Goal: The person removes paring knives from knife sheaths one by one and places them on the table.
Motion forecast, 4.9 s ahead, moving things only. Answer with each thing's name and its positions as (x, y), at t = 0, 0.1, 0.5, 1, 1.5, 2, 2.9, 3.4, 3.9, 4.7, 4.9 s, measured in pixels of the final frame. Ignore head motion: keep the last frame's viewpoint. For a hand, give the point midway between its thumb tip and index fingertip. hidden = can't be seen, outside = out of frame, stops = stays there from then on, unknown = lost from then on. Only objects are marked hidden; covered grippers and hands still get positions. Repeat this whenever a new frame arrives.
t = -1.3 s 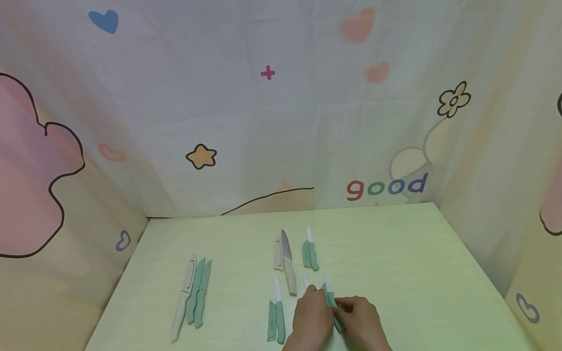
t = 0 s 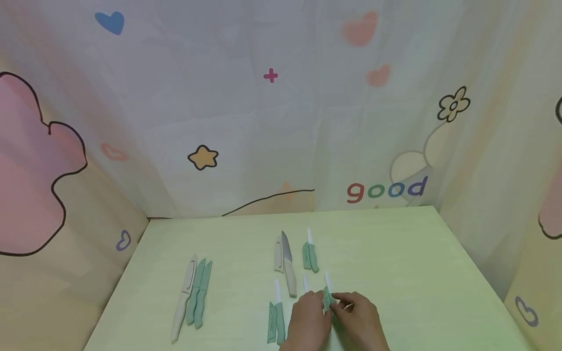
green paring knife with white blade: (331, 294) (339, 304) stops
green paring knife with white blade: (202, 294) (202, 294) (202, 294) (202, 294) (202, 294) (202, 294) (209, 297) (215, 295) (231, 290) (282, 285) (296, 287)
green knife sheath: (206, 276) (206, 276) (206, 276) (206, 276) (206, 276) (206, 276) (209, 279) (214, 273) (229, 268) (280, 262) (296, 265)
left hand: (324, 298) (321, 295) (291, 286) (251, 287) (221, 293) (215, 298) (210, 298) (220, 295) (238, 290) (285, 286) (298, 287)
right hand: (329, 292) (324, 290) (296, 288) (263, 285) (235, 291) (218, 295) (222, 295) (229, 291) (240, 287) (284, 285) (296, 287)

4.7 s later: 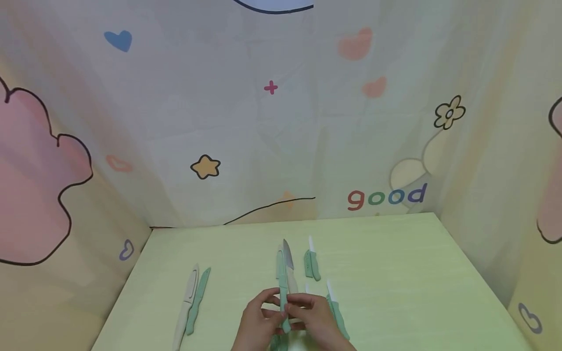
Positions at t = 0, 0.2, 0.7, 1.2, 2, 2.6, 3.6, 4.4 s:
green paring knife with white blade: (284, 292) (297, 294) (315, 300) (317, 302) (317, 310) (317, 312) (318, 329) (325, 315)
green knife sheath: (282, 269) (297, 272) (315, 275) (316, 276) (314, 285) (313, 284) (301, 276) (305, 287)
left hand: (287, 293) (299, 294) (316, 300) (315, 292) (314, 276) (312, 275) (300, 266) (305, 277)
right hand: (286, 292) (298, 294) (316, 300) (317, 303) (318, 311) (319, 316) (321, 333) (323, 310)

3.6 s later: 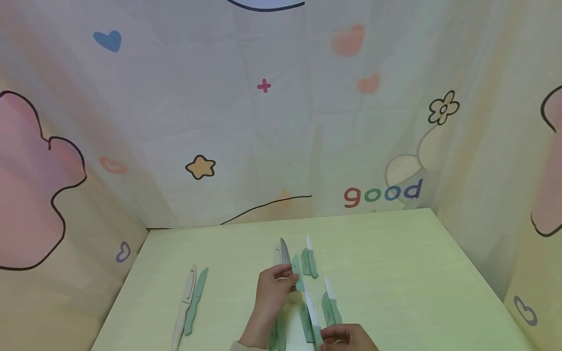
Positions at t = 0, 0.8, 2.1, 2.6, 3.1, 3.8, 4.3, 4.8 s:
green paring knife with white blade: (315, 327) (322, 313) (320, 288) (321, 286) (324, 281) (332, 262) (330, 255) (330, 253)
green knife sheath: (298, 274) (301, 285) (313, 296) (314, 295) (316, 288) (318, 269) (321, 258) (324, 253)
left hand: (297, 264) (302, 275) (313, 284) (314, 284) (316, 279) (315, 260) (316, 251) (323, 253)
right hand: (319, 330) (320, 308) (319, 285) (320, 285) (323, 282) (331, 265) (330, 256) (330, 252)

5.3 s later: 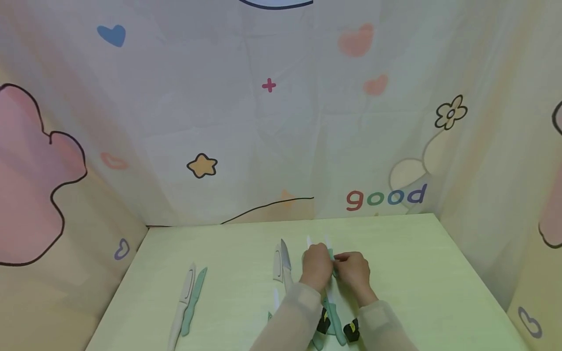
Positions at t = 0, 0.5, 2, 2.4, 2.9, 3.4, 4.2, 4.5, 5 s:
green paring knife with white blade: (192, 302) (192, 302) (192, 302) (192, 302) (192, 302) (192, 302) (202, 307) (202, 307) (204, 303)
left hand: (326, 253) (326, 253) (282, 280) (253, 290) (222, 307) (205, 309) (206, 308) (205, 303) (207, 298)
right hand: (332, 253) (333, 252) (291, 275) (264, 288) (239, 298) (218, 303) (212, 306) (214, 304) (221, 298)

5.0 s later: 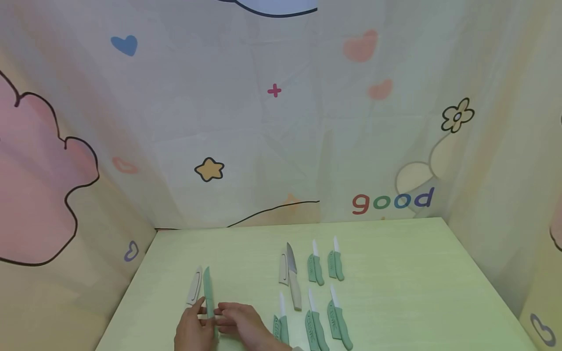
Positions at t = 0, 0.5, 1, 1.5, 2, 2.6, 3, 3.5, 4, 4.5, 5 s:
green paring knife with white blade: (210, 304) (227, 300) (247, 296) (272, 293) (295, 295) (312, 298) (315, 301) (314, 305) (314, 306) (314, 308) (313, 315)
green knife sheath: (208, 283) (223, 278) (244, 273) (270, 271) (294, 273) (311, 275) stops
left hand: (214, 300) (232, 297) (253, 291) (276, 289) (297, 291) (314, 295) (313, 286) (311, 271) (311, 271) (311, 270) (310, 267)
right hand: (227, 300) (238, 296) (254, 293) (277, 291) (298, 292) (312, 296) (315, 297) (315, 303) (314, 305) (314, 306) (313, 310)

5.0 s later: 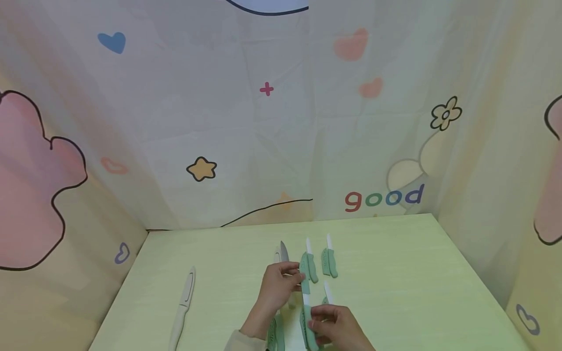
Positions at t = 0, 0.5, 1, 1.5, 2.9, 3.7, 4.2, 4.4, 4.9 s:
green paring knife with white blade: (307, 312) (306, 318) (309, 323) (313, 308) (321, 288) (338, 276) (349, 265) (352, 262) (353, 262)
green knife sheath: (304, 275) (301, 271) (293, 267) (295, 278) (314, 294) (331, 282) (344, 270) (346, 266) (348, 261)
left hand: (304, 265) (301, 261) (294, 258) (297, 266) (314, 279) (328, 273) (339, 262) (340, 259) (346, 264)
right hand: (308, 308) (308, 318) (311, 320) (313, 303) (320, 287) (336, 277) (347, 268) (350, 265) (353, 262)

